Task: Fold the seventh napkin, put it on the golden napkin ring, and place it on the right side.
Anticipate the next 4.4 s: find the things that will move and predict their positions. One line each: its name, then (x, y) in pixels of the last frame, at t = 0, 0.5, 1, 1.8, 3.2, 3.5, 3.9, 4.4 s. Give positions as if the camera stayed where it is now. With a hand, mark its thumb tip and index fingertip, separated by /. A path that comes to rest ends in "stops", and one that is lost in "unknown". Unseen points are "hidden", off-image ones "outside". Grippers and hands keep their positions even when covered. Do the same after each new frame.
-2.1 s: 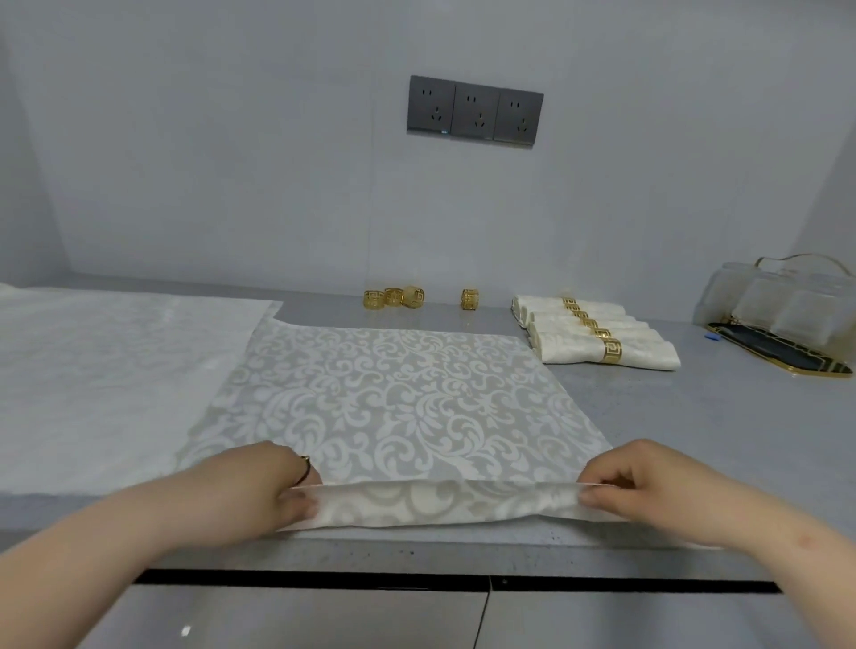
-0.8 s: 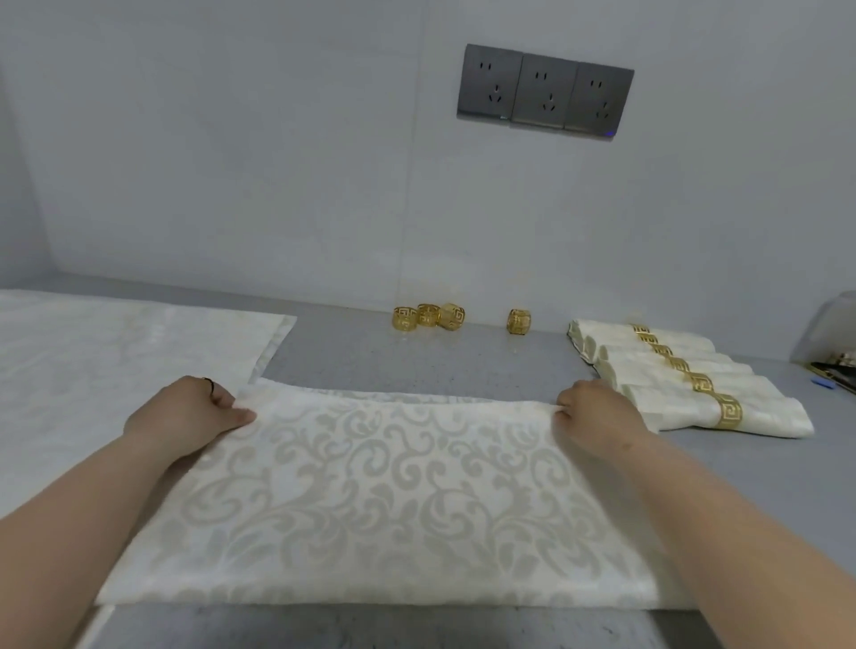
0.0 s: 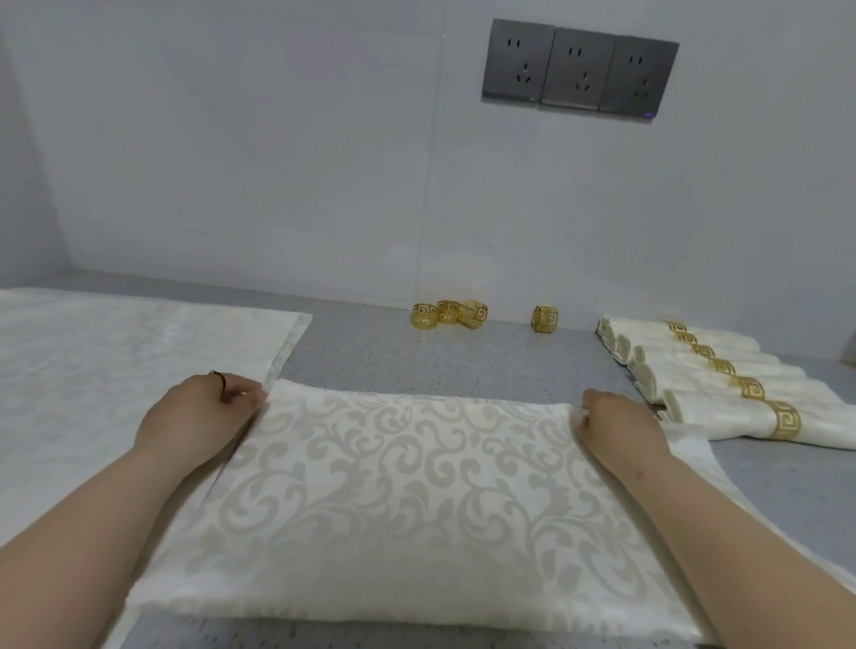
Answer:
white patterned cloth napkin: (425, 502) (473, 499) (501, 511) (516, 542) (516, 625) (523, 601) (574, 617) (573, 591)
left hand: (258, 380)/(262, 386) (389, 502)/(384, 492) outside/(430, 480) (257, 543)/(183, 532) (564, 546)/(529, 496) outside/(592, 522) outside/(489, 551) outside/(531, 556)
right hand: (593, 406)/(596, 421) (558, 408)/(548, 403) (525, 585)/(493, 478) (649, 572)/(650, 503) (552, 390)/(486, 440) (557, 476)/(551, 422) (635, 523)/(615, 467) (659, 510)/(653, 474)

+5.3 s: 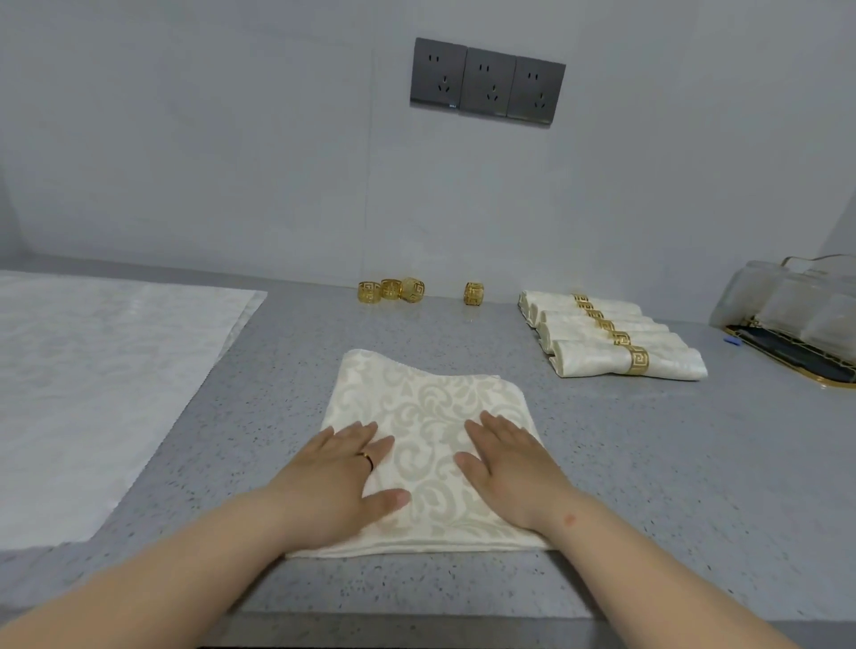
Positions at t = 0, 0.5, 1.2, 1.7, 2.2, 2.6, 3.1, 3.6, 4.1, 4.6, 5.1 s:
white patterned cloth napkin: (428, 455) (417, 455) (428, 451) (422, 452) (394, 452) (394, 445) (400, 436) (398, 433) (403, 418) (395, 410) (399, 406)
left hand: (403, 504)/(398, 424) (382, 393)/(355, 365) (319, 554)/(348, 530) (360, 543)/(380, 530) (283, 555)/(352, 516) (297, 443)/(257, 481) (296, 456)/(298, 403) (311, 489)/(308, 482) (323, 398)/(287, 435) (329, 395)/(317, 410) (329, 420)/(349, 386)
right hand: (448, 449)/(465, 415) (439, 443)/(459, 409) (471, 440)/(476, 446) (456, 522)/(445, 475) (470, 534)/(457, 538) (499, 465)/(524, 484) (472, 443)/(486, 447) (466, 476)/(464, 483) (492, 424)/(481, 417) (477, 421)/(474, 418) (468, 415)/(453, 395)

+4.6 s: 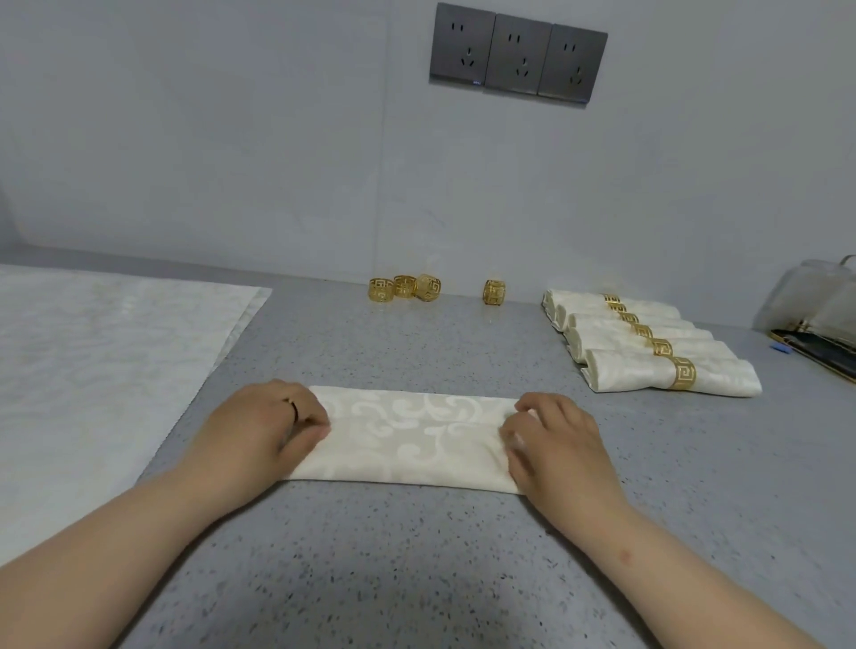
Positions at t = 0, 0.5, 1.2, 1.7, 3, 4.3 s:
white patterned cloth napkin: (412, 438) (416, 433) (414, 470) (408, 475) (387, 437) (351, 374)
left hand: (336, 422)/(322, 435) (334, 455)/(359, 406) (344, 446)/(346, 386) (458, 537)/(467, 437) (480, 424)/(477, 396) (426, 364)/(433, 367)
right hand: (507, 452)/(503, 446) (496, 445)/(478, 418) (503, 450)/(510, 449) (508, 449)/(516, 415) (501, 408)/(497, 392) (513, 297)/(501, 293)

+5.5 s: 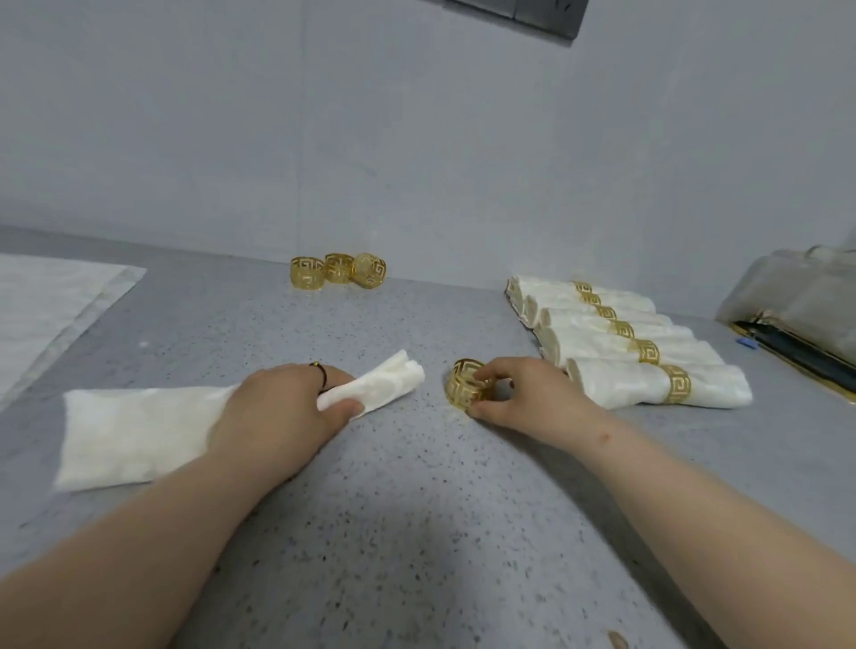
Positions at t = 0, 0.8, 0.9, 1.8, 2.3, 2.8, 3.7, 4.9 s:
white patterned cloth napkin: (243, 422) (216, 486) (209, 508) (216, 504) (225, 512) (224, 523) (195, 515) (292, 485)
golden napkin ring: (467, 384) (461, 420) (452, 430) (459, 429) (431, 457) (411, 460) (412, 496) (356, 501)
left hand: (359, 377)/(366, 362) (347, 406)/(342, 420) (341, 408)/(339, 422) (380, 430)/(401, 426) (395, 450)/(413, 444) (434, 471)/(387, 400) (476, 525)/(435, 434) (396, 497)/(379, 447)
right hand: (462, 406)/(466, 378) (429, 423)/(448, 391) (416, 433)/(440, 396) (427, 446)/(443, 389) (408, 479)/(410, 405) (382, 468)/(417, 411) (414, 449)/(405, 458) (430, 430)/(432, 402)

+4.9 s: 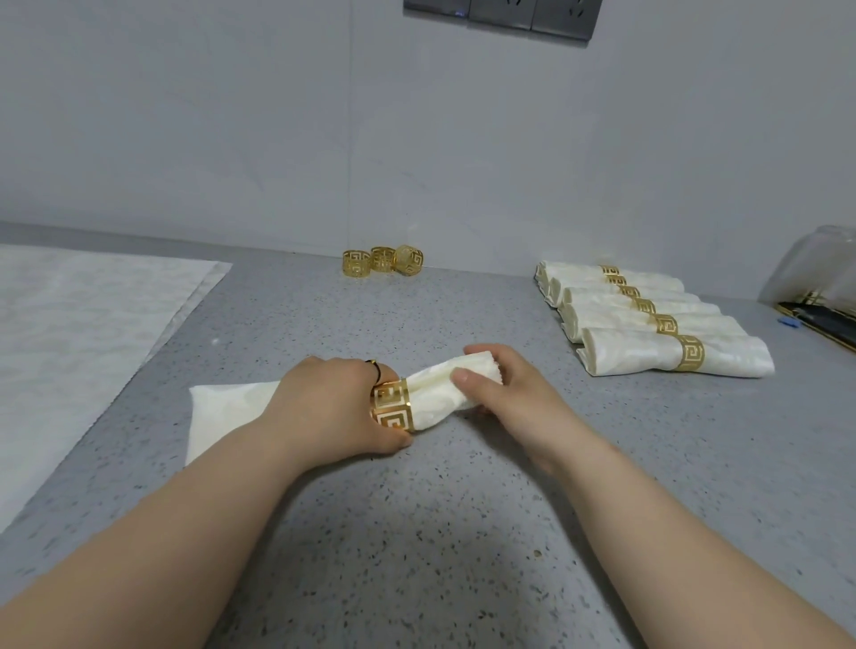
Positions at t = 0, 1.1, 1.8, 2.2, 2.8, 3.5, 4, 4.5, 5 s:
white patterned cloth napkin: (348, 408) (405, 401) (439, 410) (449, 407) (454, 406) (647, 406) (720, 398) (693, 375) (696, 374)
golden napkin ring: (392, 405) (397, 404) (433, 411) (450, 409) (454, 407) (651, 404) (731, 399) (703, 373) (705, 372)
left hand: (424, 420)/(411, 385) (434, 424)/(423, 362) (356, 379)/(313, 389) (340, 357)/(294, 383) (409, 445)/(394, 357) (461, 448)/(456, 366) (465, 471)/(458, 405) (461, 463)/(461, 409) (457, 466)/(463, 405)
right hand: (451, 372)/(454, 353) (448, 396)/(456, 321) (419, 425)/(423, 376) (440, 426)/(441, 381) (442, 421)/(435, 364) (626, 404)/(614, 367) (736, 388)/(715, 379) (715, 372)/(692, 356) (720, 379)/(694, 325)

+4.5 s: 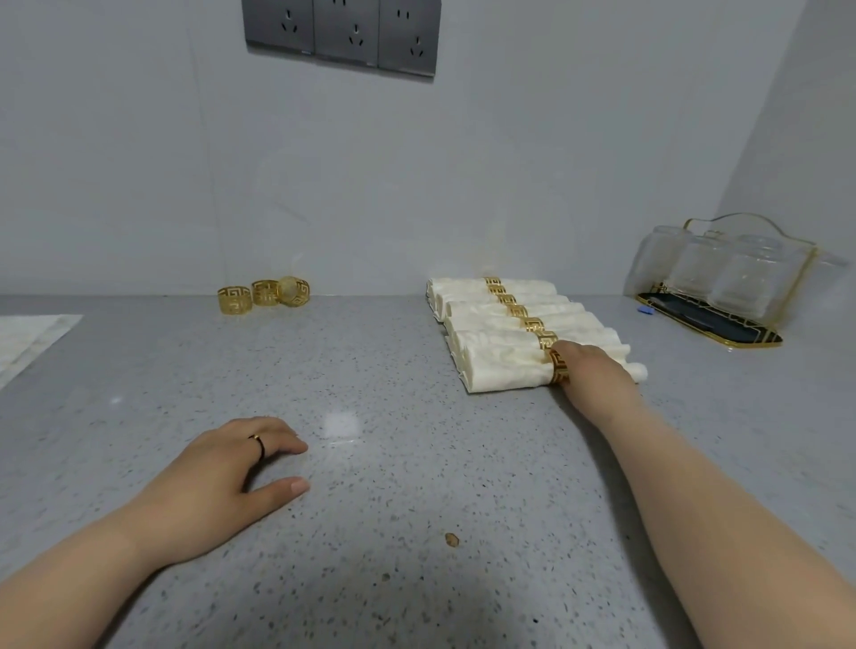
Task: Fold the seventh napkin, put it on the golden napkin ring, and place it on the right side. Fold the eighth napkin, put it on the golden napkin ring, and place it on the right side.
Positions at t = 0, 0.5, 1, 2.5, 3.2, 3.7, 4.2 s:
white patterned cloth napkin: (20, 339) (20, 339) (20, 339) outside outside (21, 564) (67, 626)
left hand: (278, 502)/(315, 441) (273, 506)/(319, 436) (303, 452)/(307, 434) outside (87, 589)/(101, 604) outside/(88, 603) outside
right hand: (569, 364)/(553, 352) (572, 370)/(548, 324) (337, 453)/(335, 430) (297, 493)/(310, 437) unknown

